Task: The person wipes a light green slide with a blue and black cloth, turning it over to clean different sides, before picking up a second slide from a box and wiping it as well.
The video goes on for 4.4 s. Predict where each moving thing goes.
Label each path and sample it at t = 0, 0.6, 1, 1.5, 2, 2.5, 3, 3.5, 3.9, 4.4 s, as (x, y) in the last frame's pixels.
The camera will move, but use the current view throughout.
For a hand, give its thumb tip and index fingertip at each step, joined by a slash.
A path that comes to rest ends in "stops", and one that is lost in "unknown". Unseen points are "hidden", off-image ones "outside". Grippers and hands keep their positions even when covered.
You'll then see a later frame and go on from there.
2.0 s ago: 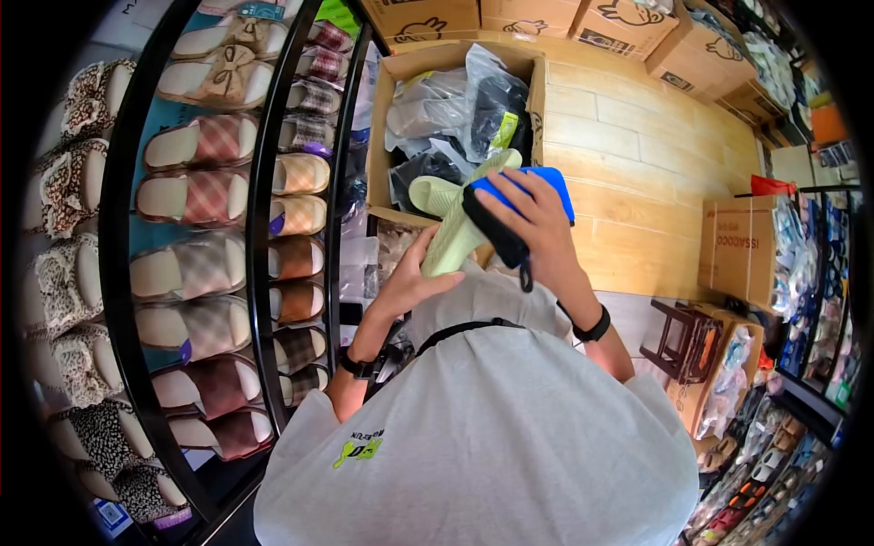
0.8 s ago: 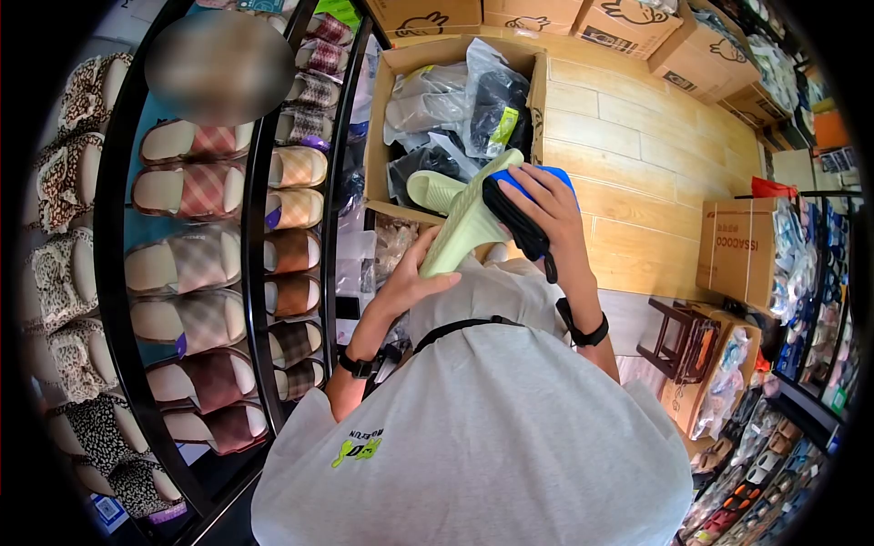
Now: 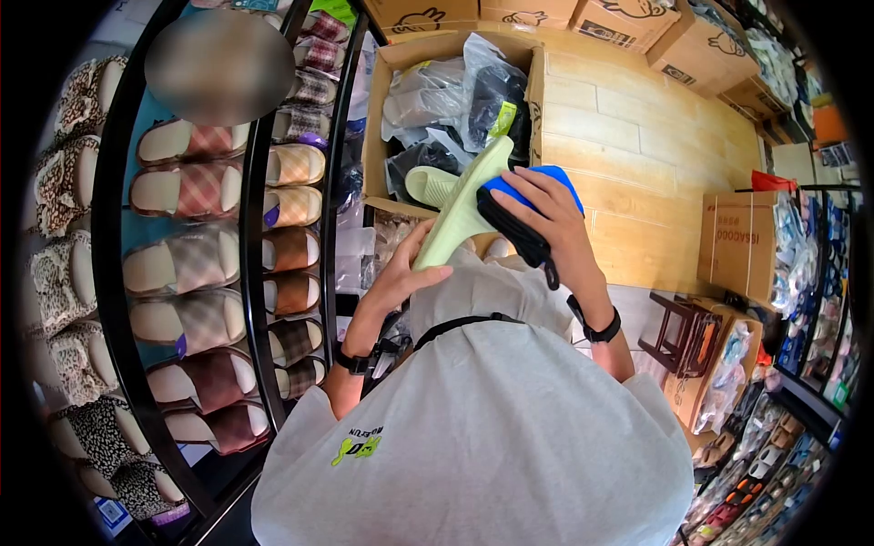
blue and black cloth: (530, 212) (504, 226) (501, 226) (502, 222) (518, 195) (515, 198) (504, 218) (515, 205) stops
right hand: (514, 230)/(491, 194) (488, 250)/(456, 219) (478, 248)/(449, 214) (483, 248)/(450, 217) (500, 213)/(471, 172) (494, 217)/(463, 176) (489, 241)/(451, 213) (498, 225)/(468, 188) (494, 225)/(467, 185) (485, 221)/(463, 179)

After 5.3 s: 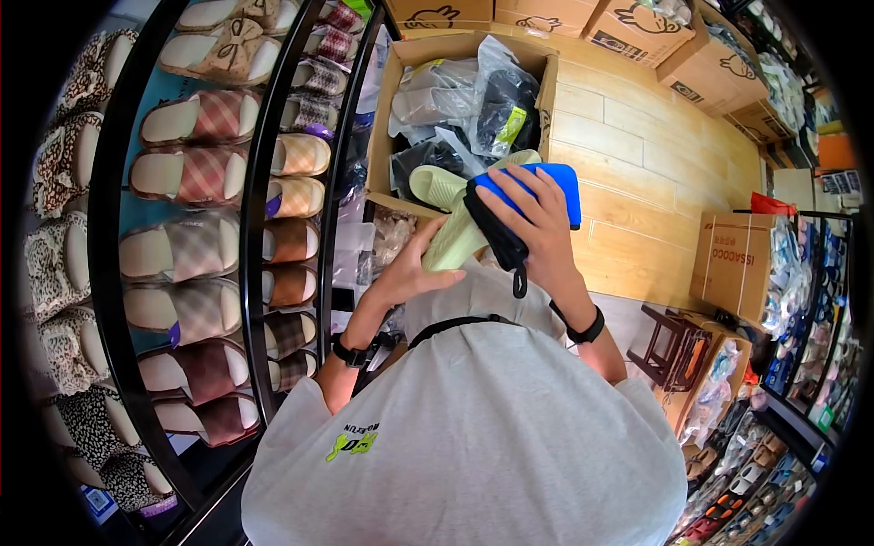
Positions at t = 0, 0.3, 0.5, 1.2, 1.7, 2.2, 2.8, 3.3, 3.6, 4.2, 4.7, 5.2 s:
blue and black cloth: (523, 210) (530, 208) (538, 202) (533, 204) (515, 219) (525, 208) (494, 231) (515, 216) (501, 228) (497, 236) (508, 221) (519, 223)
left hand: (462, 275)/(453, 215) (461, 277)/(456, 218) (462, 277)/(456, 218) (457, 279)/(455, 220) (453, 283)/(452, 223) (451, 279)/(448, 221) (453, 272)/(443, 213) (450, 271)/(434, 209) (454, 272)/(439, 210) (460, 268)/(443, 206) (464, 268)/(446, 206) (465, 272)/(453, 214)
right hand: (496, 225)/(479, 185) (502, 222)/(491, 177) (506, 216)/(504, 165) (508, 218)/(492, 174) (491, 234)/(474, 193) (502, 215)/(493, 171) (478, 253)/(447, 222) (495, 227)/(478, 185) (485, 247)/(456, 213) (478, 261)/(447, 234) (489, 246)/(462, 212) (497, 239)/(475, 200)

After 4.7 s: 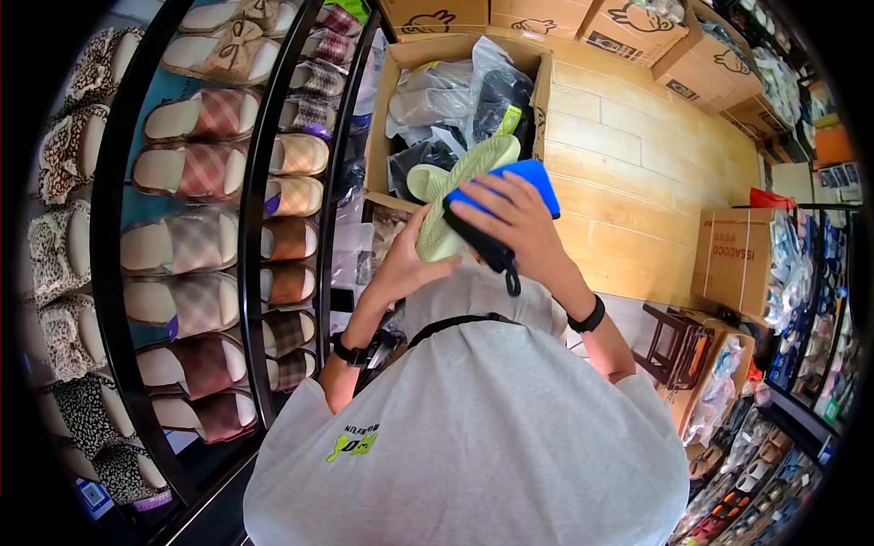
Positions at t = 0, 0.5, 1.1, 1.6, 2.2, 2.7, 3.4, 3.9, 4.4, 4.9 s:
light green slide: (464, 198) (467, 202) (454, 201) (455, 196) (451, 203) (455, 209) (455, 211) stops
blue and black cloth: (501, 209) (512, 210) (507, 205) (506, 208) (498, 217) (510, 205) (488, 227) (501, 218) (511, 212) (510, 214)
left hand: (459, 259)/(441, 199) (460, 262)/(448, 206) (447, 261)/(439, 213) (444, 257)/(436, 204) (444, 266)/(434, 210) (445, 273)/(435, 213) (445, 274)/(437, 216) (449, 275)/(441, 214) stops
right hand: (484, 235)/(456, 199) (491, 227)/(468, 187) (489, 219)/(470, 181) (487, 222)/(464, 183) (482, 229)/(459, 196) (485, 213)/(486, 168) (472, 246)/(444, 214) (482, 231)/(460, 198) (489, 223)/(473, 185) (486, 222)/(470, 183)

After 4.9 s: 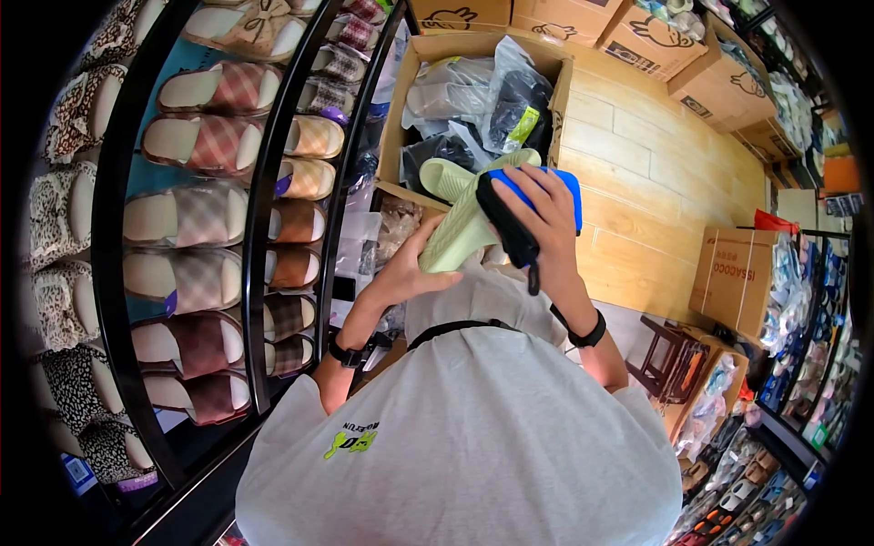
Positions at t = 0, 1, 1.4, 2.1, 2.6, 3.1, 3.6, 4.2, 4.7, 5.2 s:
light green slide: (472, 212) (465, 197) (471, 199) (467, 200) (478, 193) (475, 192) (471, 194) (478, 197) (473, 200) (458, 206)
blue and black cloth: (530, 212) (492, 236) (510, 234) (523, 221) (535, 211) (520, 216) (514, 217) (511, 223) (524, 215) (517, 210)
left hand: (459, 276)/(455, 213) (448, 267)/(444, 207) (453, 266)/(451, 209) (455, 265)/(447, 205) (465, 258)/(456, 199) (462, 256)/(449, 195) (460, 256)/(448, 198) (462, 254)/(452, 198) (458, 260)/(450, 204) (445, 266)/(438, 211)
right hand: (505, 218)/(494, 177) (477, 260)/(442, 235) (499, 254)/(468, 225) (504, 236)/(486, 201) (514, 222)/(498, 186) (507, 232)/(479, 199) (499, 233)/(472, 201) (495, 244)/(470, 211) (507, 230)/(487, 200) (500, 226)/(482, 194)

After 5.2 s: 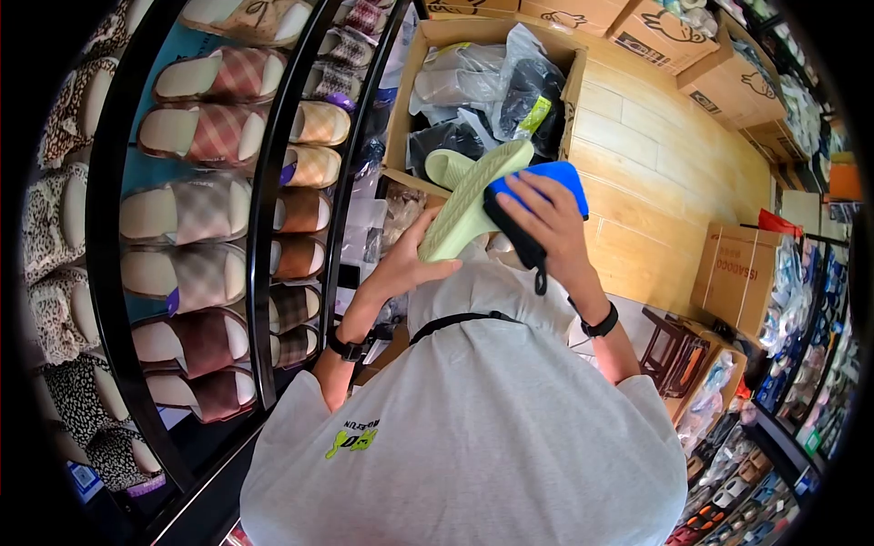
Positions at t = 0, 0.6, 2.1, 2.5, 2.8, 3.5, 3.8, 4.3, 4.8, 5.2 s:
light green slide: (472, 201) (433, 215) (369, 189) (397, 190) (388, 193) (388, 207) (383, 195) (390, 192) (379, 196) (386, 190)
blue and black cloth: (535, 209) (486, 198) (414, 200) (455, 175) (406, 223) (430, 174) (411, 221) (411, 218) (422, 215) (411, 224)
left hand: (459, 263)/(452, 204) (428, 272)/(420, 227) (331, 252)/(377, 226) (373, 264)/(376, 198) (377, 263)/(375, 198) (374, 279)/(377, 206) (371, 264)/(370, 199) (378, 260)/(377, 200) (370, 262)/(368, 200) (379, 256)/(371, 193)
right hand: (517, 224)/(501, 191) (474, 218)/(448, 186) (399, 212)/(387, 168) (438, 179)/(440, 132) (393, 246)/(361, 219) (407, 181)/(399, 139) (403, 249)/(365, 228) (408, 244)/(366, 219) (417, 233)/(381, 206) (405, 245)/(369, 221)

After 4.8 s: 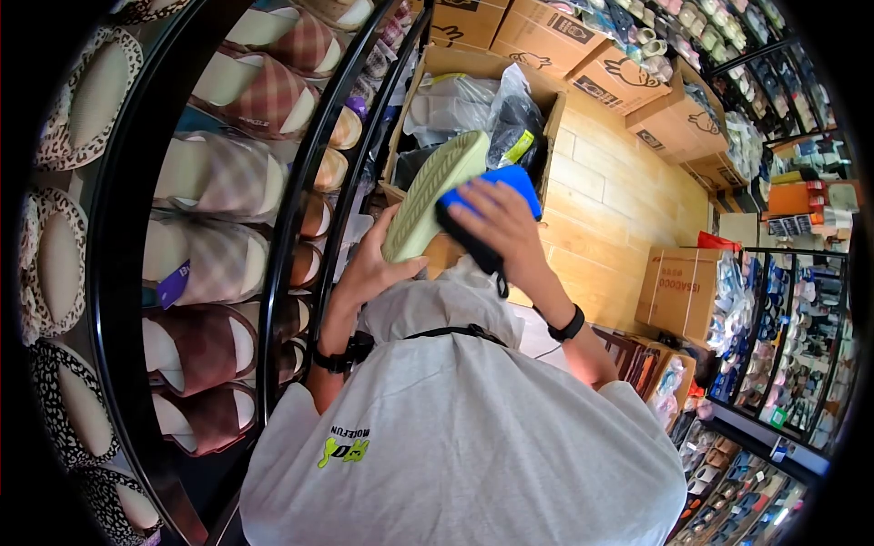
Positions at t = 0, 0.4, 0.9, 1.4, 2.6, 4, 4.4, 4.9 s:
light green slide: (433, 195) (441, 190) (446, 210) (444, 219) (435, 222) (444, 218) (442, 213) (453, 215)
blue and black cloth: (489, 213) (483, 219) (484, 225) (489, 220) (491, 213) (499, 210) (491, 215) (510, 193)
left hand: (424, 258)/(412, 200) (432, 252)/(417, 193) (435, 271)/(428, 211) (431, 280)/(426, 219) (423, 282)/(419, 220) (428, 272)/(425, 217) (422, 274)/(422, 211) (420, 277)/(421, 212)
right hand: (478, 230)/(453, 201) (469, 240)/(445, 212) (468, 250)/(443, 219) (470, 241)/(447, 208) (471, 230)/(455, 191) (481, 219)/(469, 178) (472, 233)/(452, 199) (528, 160)/(502, 156)

